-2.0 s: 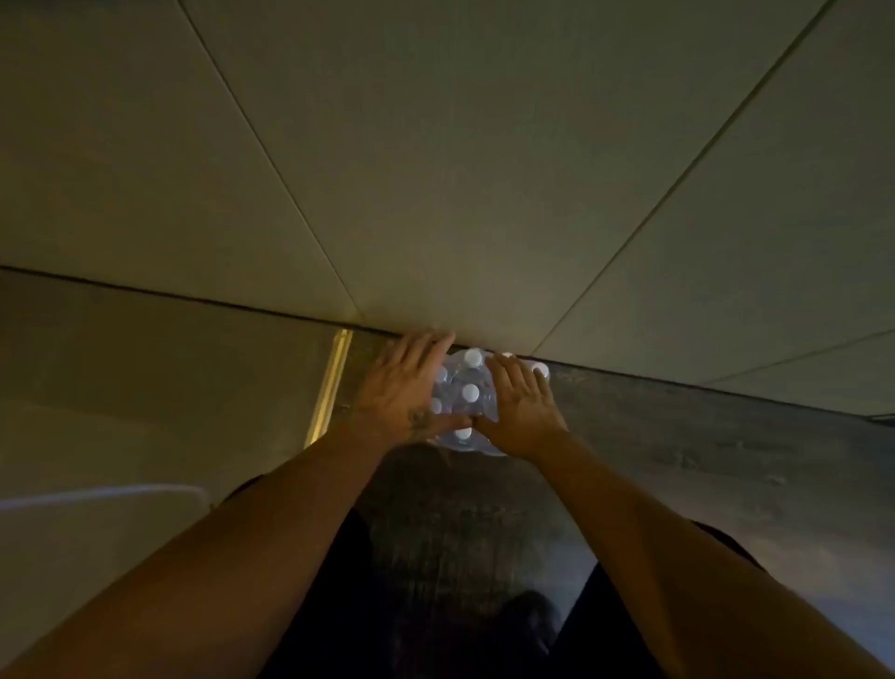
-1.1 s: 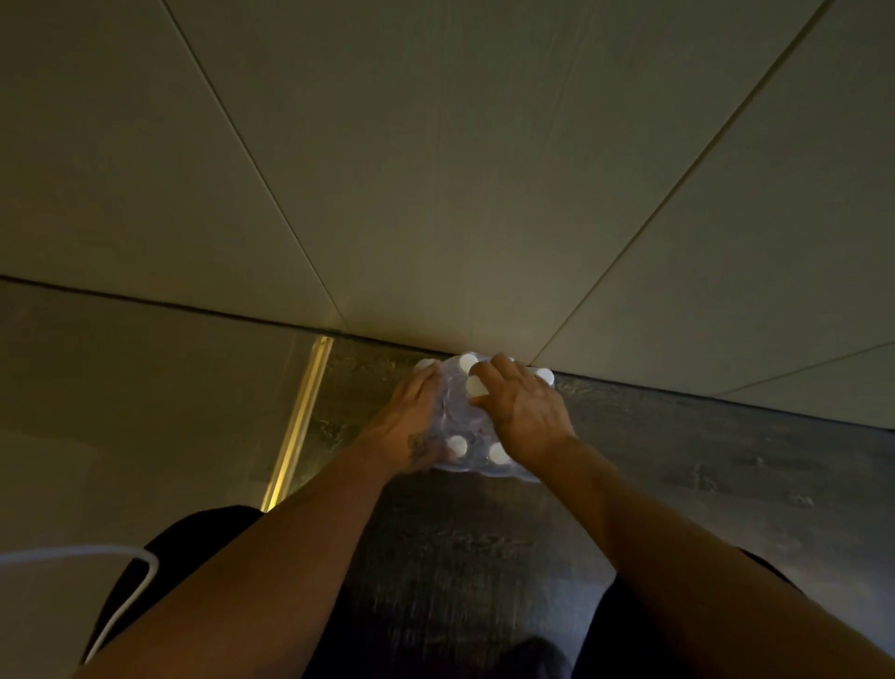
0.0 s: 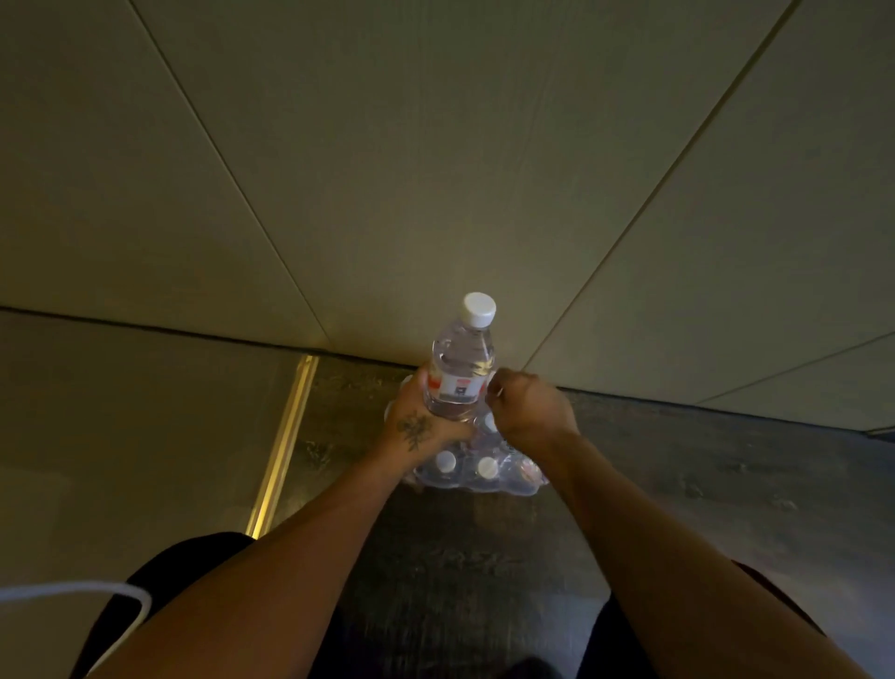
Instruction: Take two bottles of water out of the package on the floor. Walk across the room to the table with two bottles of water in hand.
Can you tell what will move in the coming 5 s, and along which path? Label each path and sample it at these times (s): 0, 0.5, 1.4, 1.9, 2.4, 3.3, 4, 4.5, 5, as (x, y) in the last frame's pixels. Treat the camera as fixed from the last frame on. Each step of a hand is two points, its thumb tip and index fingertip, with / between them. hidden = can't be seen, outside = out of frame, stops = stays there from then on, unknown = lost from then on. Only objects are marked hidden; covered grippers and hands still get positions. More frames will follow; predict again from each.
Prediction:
clear water bottle with white cap and red-white label: (461, 364) (459, 366) (449, 365) (479, 375) (477, 356) hidden hidden hidden hidden
clear water bottle with white cap and red-white label: (492, 424) (500, 406) (517, 366) (547, 357) (558, 369) hidden hidden hidden hidden
left hand: (484, 407)/(458, 375) (469, 437)/(436, 384) (482, 437)/(462, 402) (514, 458)/(489, 404) (513, 454)/(493, 403) unknown
right hand: (490, 393)/(495, 392) (490, 429)/(494, 404) (543, 339)/(557, 318) (521, 367)/(545, 319) (541, 391)/(549, 362) unknown

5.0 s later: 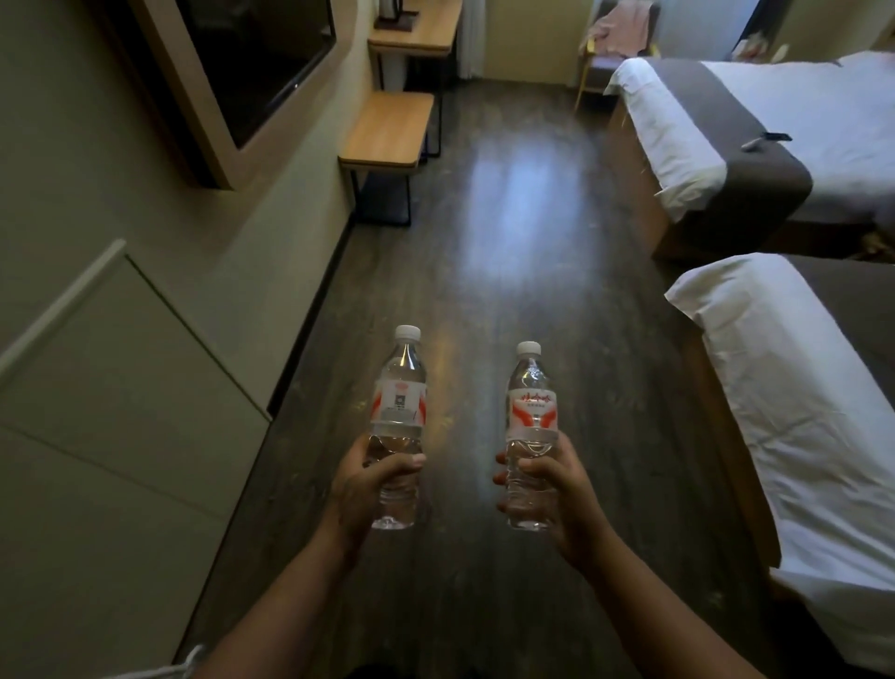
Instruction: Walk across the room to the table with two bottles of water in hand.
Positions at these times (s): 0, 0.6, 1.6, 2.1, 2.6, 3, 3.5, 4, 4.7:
clear water bottle with white cap and red-white label: (399, 427) (426, 247) (482, 71) (490, 30) (501, 5) outside outside outside outside
clear water bottle with white cap and red-white label: (530, 435) (509, 262) (531, 81) (530, 40) (535, 14) outside outside outside outside
left hand: (416, 459)/(403, 430) (437, 259)/(431, 257) (490, 72)/(483, 85) (496, 30)/(491, 41) (506, 7)/(502, 15) outside outside outside outside
right hand: (515, 467)/(523, 430) (496, 274)/(506, 263) (524, 84)/(528, 88) (523, 42)/(527, 45) (531, 15)/(533, 19) outside/(533, 2) outside outside outside

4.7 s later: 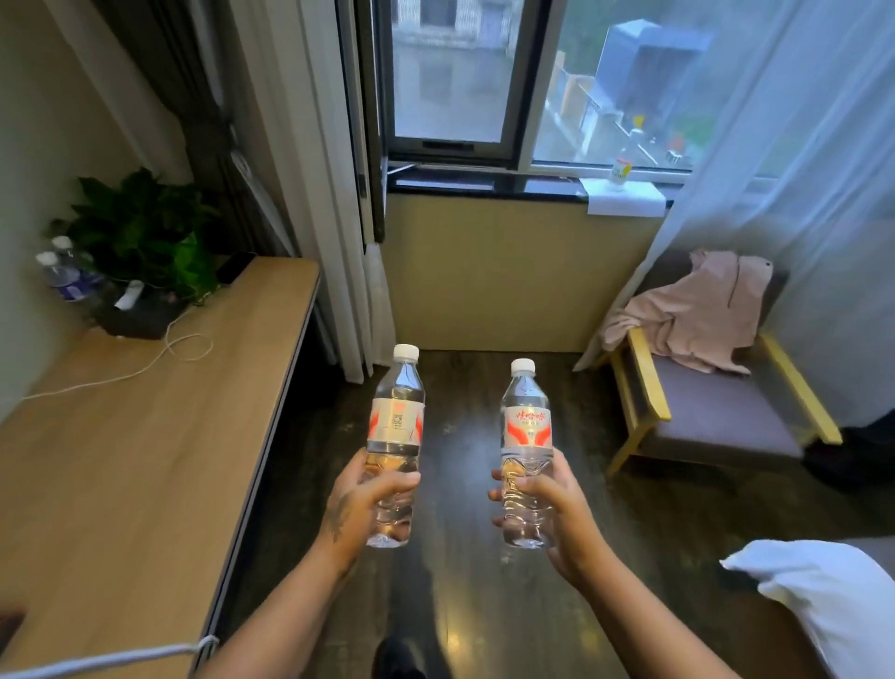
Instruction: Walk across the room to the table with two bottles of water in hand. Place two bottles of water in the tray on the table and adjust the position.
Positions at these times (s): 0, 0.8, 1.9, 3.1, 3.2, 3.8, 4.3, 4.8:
clear water bottle with white cap and red-white label: (394, 447) (353, 376) outside outside outside outside outside outside
clear water bottle with white cap and red-white label: (526, 454) (452, 356) (39, 570) outside outside outside outside outside
left hand: (414, 477)/(403, 453) (381, 395)/(364, 384) outside outside outside outside outside outside
right hand: (512, 487)/(519, 452) (448, 380)/(445, 360) (47, 617)/(34, 576) outside outside outside outside outside

